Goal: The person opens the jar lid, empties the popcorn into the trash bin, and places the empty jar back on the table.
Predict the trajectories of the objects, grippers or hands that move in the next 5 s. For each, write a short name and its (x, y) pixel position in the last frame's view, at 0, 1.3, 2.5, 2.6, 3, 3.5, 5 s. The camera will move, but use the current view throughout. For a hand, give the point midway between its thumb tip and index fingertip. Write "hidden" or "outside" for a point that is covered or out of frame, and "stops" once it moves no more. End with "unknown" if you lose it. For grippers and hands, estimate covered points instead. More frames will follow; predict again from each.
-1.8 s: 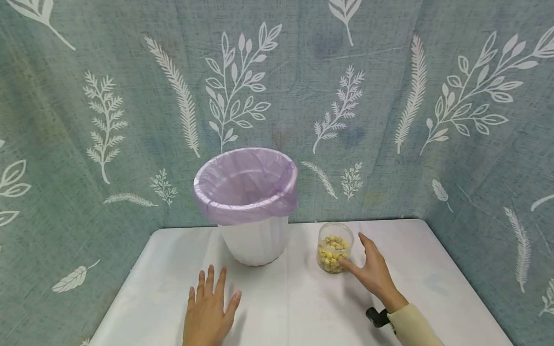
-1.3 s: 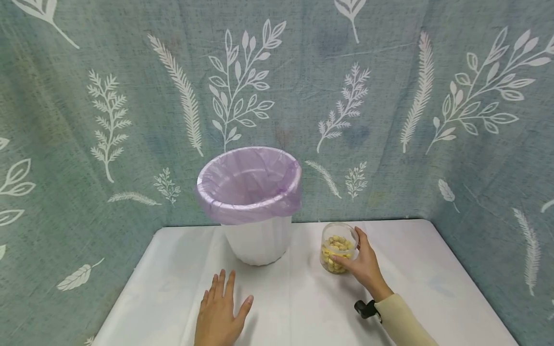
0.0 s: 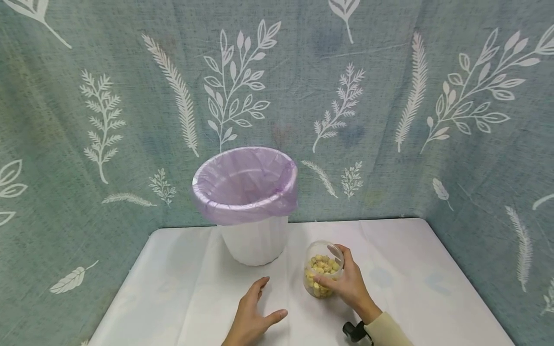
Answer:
clear plastic jar: (322, 274) (304, 295) (303, 287) (303, 289) (303, 294) (299, 284) (301, 286)
clear round jar lid: (325, 258) (311, 278) (311, 269) (311, 271) (312, 276) (304, 265) (308, 268)
yellow popcorn: (321, 276) (302, 297) (302, 290) (302, 292) (303, 296) (297, 286) (299, 290)
left hand: (267, 290) (295, 293) (295, 289) (295, 292) (293, 295) (286, 282) (288, 287)
right hand: (313, 259) (299, 277) (299, 269) (299, 270) (301, 275) (307, 264) (307, 265)

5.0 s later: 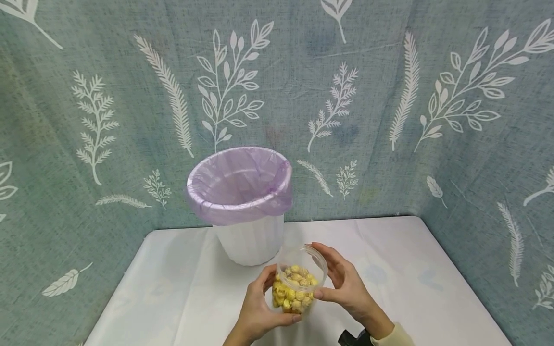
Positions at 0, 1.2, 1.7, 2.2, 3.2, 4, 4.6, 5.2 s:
clear plastic jar: (296, 285) (303, 296) (297, 285) (299, 288) (302, 295) (294, 293) (292, 292) (290, 291)
clear round jar lid: (302, 267) (308, 278) (302, 266) (306, 269) (310, 269) (348, 250) (351, 263) (351, 266)
yellow popcorn: (294, 289) (302, 300) (295, 289) (297, 291) (299, 300) (292, 299) (290, 298) (288, 297)
left hand: (283, 286) (288, 296) (284, 285) (287, 287) (286, 296) (278, 296) stops
right hand: (302, 264) (304, 273) (303, 270) (300, 269) (308, 267) (343, 249) (344, 257) (348, 265)

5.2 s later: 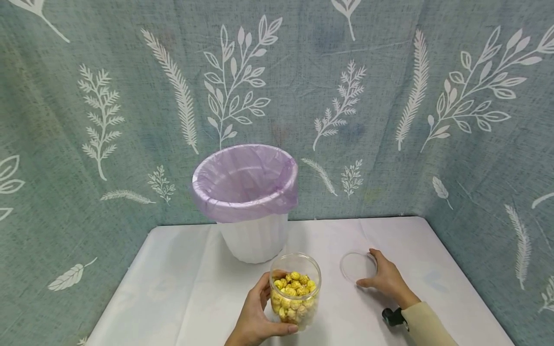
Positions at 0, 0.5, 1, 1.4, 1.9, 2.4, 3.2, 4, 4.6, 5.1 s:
clear plastic jar: (295, 290) (293, 289) (290, 289) (282, 288) (268, 286) (248, 285) (169, 233) (178, 168) (200, 153) (214, 154)
clear round jar lid: (357, 266) (358, 267) (345, 274) (345, 274) (345, 274) (345, 274) (345, 274) hidden hidden hidden
yellow popcorn: (293, 296) (292, 295) (289, 295) (282, 295) (268, 294) (249, 293) (172, 242) (174, 176) (196, 159) (207, 159)
left hand: (280, 293) (278, 292) (276, 292) (268, 292) (255, 292) (236, 292) (158, 244) (162, 178) (185, 161) (195, 160)
right hand: (352, 265) (355, 259) (340, 229) (317, 204) (289, 184) (278, 180) stops

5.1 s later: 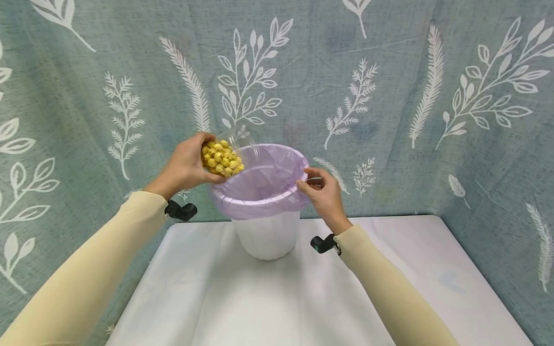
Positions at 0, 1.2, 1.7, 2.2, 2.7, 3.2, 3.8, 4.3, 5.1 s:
clear plastic jar: (228, 154) (237, 157) (239, 158) (240, 161) (242, 162) (242, 163) (243, 163) stops
yellow popcorn: (222, 159) (232, 161) (233, 161) (235, 164) (236, 165) (237, 166) stops
left hand: (210, 160) (218, 159) (220, 158) (221, 159) (221, 159) (222, 159) (223, 159) (223, 159) (227, 162)

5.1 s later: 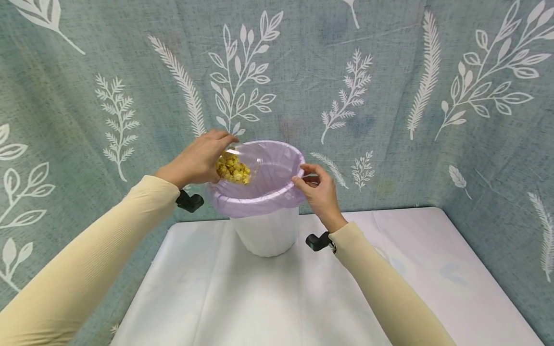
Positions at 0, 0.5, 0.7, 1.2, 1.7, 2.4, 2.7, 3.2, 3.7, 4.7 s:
yellow popcorn: (233, 168) (234, 169) (235, 170) (245, 177) (243, 179) (242, 175) (242, 175) (241, 173) (239, 171) hidden
left hand: (220, 161) (222, 161) (223, 161) (222, 161) (221, 159) (222, 154) (224, 150) (226, 149) stops

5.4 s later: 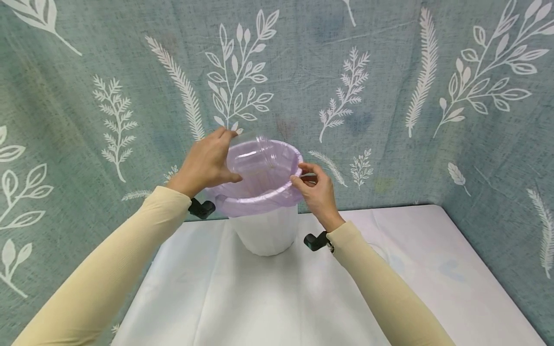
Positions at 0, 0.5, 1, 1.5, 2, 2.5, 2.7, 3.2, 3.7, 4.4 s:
clear plastic jar: (251, 162) (245, 157) (237, 146) (233, 147) (229, 149) (236, 170) (240, 185) (266, 251) (299, 289) (304, 296)
left hand: (229, 157) (226, 159) (224, 158) (219, 156) (219, 161) (227, 182) (233, 198) (254, 260) (284, 294) (290, 301)

